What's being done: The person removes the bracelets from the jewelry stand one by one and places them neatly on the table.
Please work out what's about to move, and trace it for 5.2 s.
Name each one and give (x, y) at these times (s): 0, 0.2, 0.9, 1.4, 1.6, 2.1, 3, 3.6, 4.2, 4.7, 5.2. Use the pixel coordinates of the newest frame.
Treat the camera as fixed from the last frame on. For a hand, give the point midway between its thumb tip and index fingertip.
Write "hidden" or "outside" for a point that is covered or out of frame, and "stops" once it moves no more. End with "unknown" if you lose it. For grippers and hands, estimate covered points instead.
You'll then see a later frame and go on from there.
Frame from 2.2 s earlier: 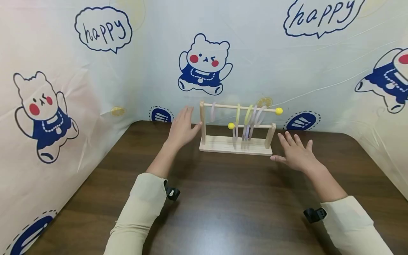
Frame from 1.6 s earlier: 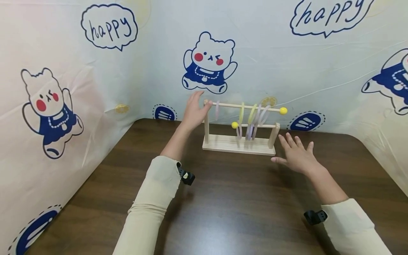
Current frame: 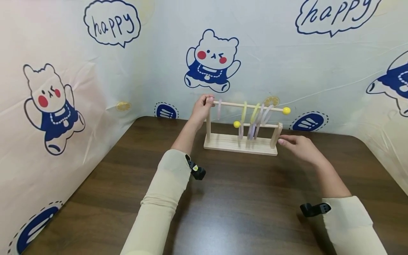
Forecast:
pale lavender bangle: (265, 117) (265, 117) (265, 117) (264, 116) (265, 115) (277, 118) (275, 114) (281, 112) (285, 113) (286, 113) (291, 114)
right hand: (274, 138) (275, 130) (260, 117) (253, 117) (255, 117) (269, 117) (270, 115) (276, 113) (280, 115) (278, 115) (282, 115)

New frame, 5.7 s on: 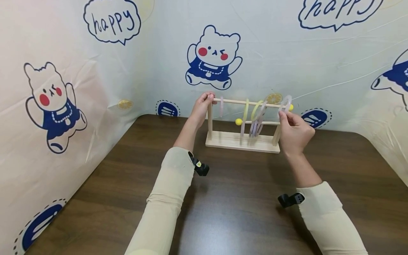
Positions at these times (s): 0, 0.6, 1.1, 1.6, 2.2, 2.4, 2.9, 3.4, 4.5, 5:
pale lavender bangle: (285, 108) (269, 112) (260, 120) (252, 128) (242, 139) (239, 143) (235, 148) (234, 154) (230, 164) (230, 163)
right hand: (278, 111) (271, 112) (263, 118) (256, 125) (245, 136) (242, 140) (237, 145) (236, 149) (231, 159) (232, 160)

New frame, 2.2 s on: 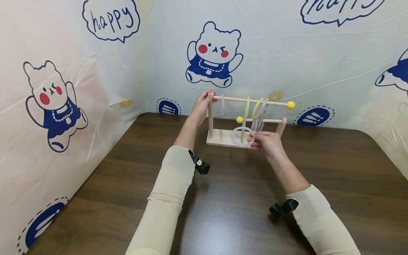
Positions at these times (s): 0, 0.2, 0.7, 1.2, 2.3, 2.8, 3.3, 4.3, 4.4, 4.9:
pale lavender bangle: (243, 137) (240, 141) (236, 147) (235, 152) (231, 162) stops
right hand: (245, 135) (242, 139) (238, 143) (236, 147) (232, 157) (233, 158) (234, 155) (259, 115) (258, 113) (255, 111)

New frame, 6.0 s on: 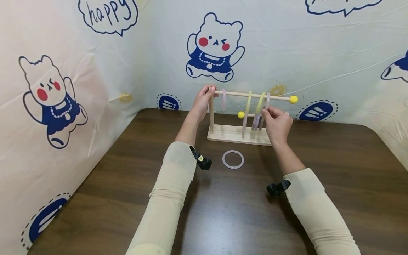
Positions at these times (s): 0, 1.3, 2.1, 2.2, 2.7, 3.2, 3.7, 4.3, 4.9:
pale lavender bangle: (266, 106) (269, 103) (276, 101) (276, 101) (279, 102) (282, 102) (283, 102) (284, 102) (287, 103)
right hand: (259, 107) (264, 105) (269, 103) (270, 103) (272, 104) (275, 104) (277, 105) (278, 105) (282, 106)

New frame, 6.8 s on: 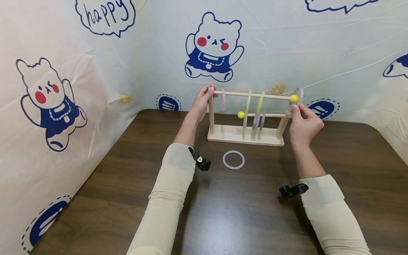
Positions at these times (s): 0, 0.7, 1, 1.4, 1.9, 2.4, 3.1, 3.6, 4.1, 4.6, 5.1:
pale lavender bangle: (298, 101) (304, 100) (305, 99) (305, 99) (299, 99) (295, 101) (290, 102) (287, 104) (281, 108) (274, 112) (272, 116)
right hand: (291, 102) (295, 103) (297, 103) (296, 102) (291, 103) (289, 105) (289, 105) (289, 105) (286, 107) (280, 111) (275, 114)

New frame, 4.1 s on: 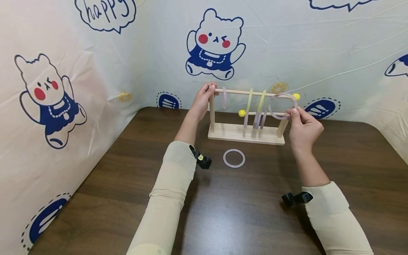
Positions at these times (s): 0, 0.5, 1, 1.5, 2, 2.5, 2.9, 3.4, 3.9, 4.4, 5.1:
pale lavender bangle: (283, 106) (276, 111) (273, 115) (270, 118) (268, 122) (265, 126) (265, 130) (264, 133) (261, 139) (260, 142) (259, 146)
right hand: (287, 106) (282, 109) (277, 113) (273, 117) (270, 121) (268, 124) (267, 126) (266, 129) (263, 134) (261, 136) (259, 140)

